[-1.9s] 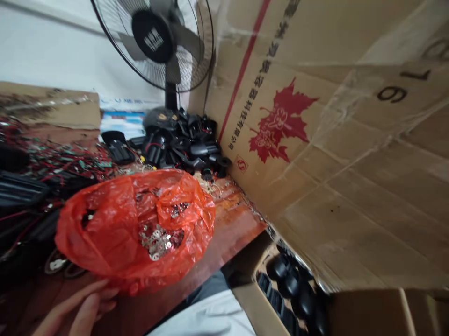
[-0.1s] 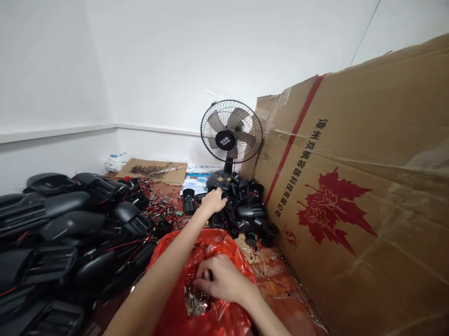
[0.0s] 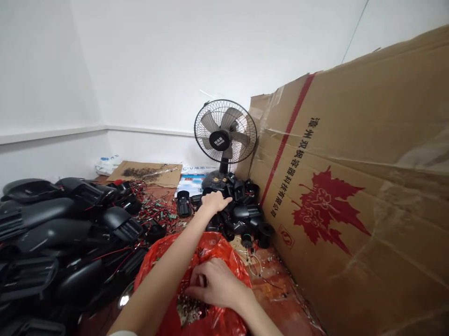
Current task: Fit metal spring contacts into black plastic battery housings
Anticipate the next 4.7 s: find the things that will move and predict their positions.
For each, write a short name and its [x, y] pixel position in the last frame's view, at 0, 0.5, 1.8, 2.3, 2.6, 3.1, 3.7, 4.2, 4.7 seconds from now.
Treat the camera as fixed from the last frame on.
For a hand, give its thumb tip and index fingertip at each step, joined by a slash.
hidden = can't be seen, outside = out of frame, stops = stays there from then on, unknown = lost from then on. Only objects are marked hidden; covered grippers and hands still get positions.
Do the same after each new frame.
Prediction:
black plastic battery housing: hidden [217, 205] [214, 195] [193, 191] [195, 190] [215, 186] [211, 178] [215, 176] [213, 174]
left hand: [228, 201]/[221, 199] [227, 201]/[224, 201] [219, 198]/[218, 176] [186, 174]/[209, 180] [190, 175]/[210, 174] [215, 200]/[214, 171] [210, 186]/[193, 159] [214, 188]/[176, 161] [211, 184]/[176, 160]
right hand: [188, 294]/[193, 292] [198, 265]/[201, 271] outside [206, 202]/[217, 218] [201, 187]/[210, 170] [215, 178]/[220, 169] [210, 182]/[219, 167] [216, 179]/[220, 171] [213, 179]/[216, 169]

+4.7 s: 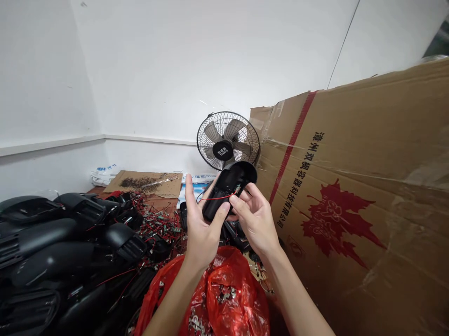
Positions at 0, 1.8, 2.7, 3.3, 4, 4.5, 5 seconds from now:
black plastic battery housing: [229, 190] hidden [185, 211] [218, 223] [218, 223] [223, 225] [224, 226]
right hand: [232, 197]/[231, 185] [204, 332]/[195, 329] [207, 301]/[193, 306] [229, 197]/[228, 191] [229, 201]/[228, 201] stops

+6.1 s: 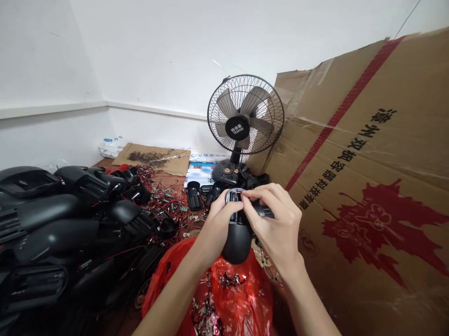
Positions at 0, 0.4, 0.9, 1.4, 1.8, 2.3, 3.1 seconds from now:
left hand: [243, 201]/[247, 197] [245, 192]/[250, 200] [245, 191]/[253, 207] [247, 191]/[256, 207] [248, 191]/[257, 206] [249, 193]/[256, 202] [259, 208]/[262, 212]
right hand: [249, 195]/[243, 198] [250, 198]/[243, 196] [245, 193]/[233, 195] [246, 196]/[232, 192] [246, 196]/[232, 192] [245, 196]/[233, 193] [246, 202]/[232, 197]

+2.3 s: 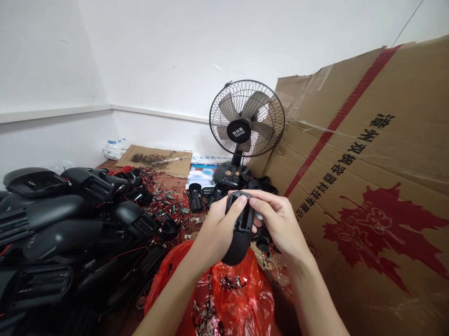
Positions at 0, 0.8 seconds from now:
left hand: [250, 195]/[258, 204] [260, 211]/[263, 214]

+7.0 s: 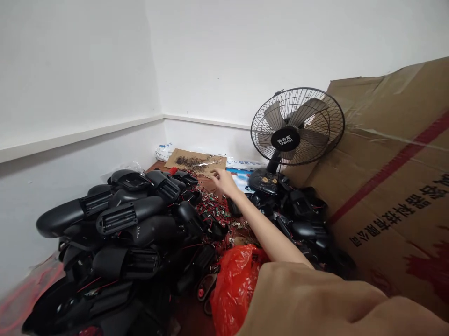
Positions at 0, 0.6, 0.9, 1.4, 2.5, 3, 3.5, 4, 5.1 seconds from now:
black plastic battery housing: [233, 199] [232, 193] [276, 199] [308, 209] [306, 208] [307, 209] [320, 213] [311, 210] [310, 215]
right hand: [211, 179]/[209, 174] [239, 182]/[236, 179] [288, 184]/[284, 186] [338, 203]/[319, 181] [311, 213]/[304, 193] [310, 214]/[308, 197] [324, 220]/[321, 202] [319, 221]/[309, 198] [308, 227]/[313, 212]

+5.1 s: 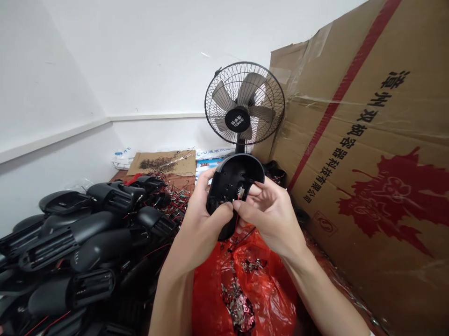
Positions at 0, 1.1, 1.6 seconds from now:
black plastic battery housing: [234, 193] [231, 193] [226, 189]
left hand: [236, 200]/[228, 175] [234, 210]/[230, 178] [225, 199]/[222, 180]

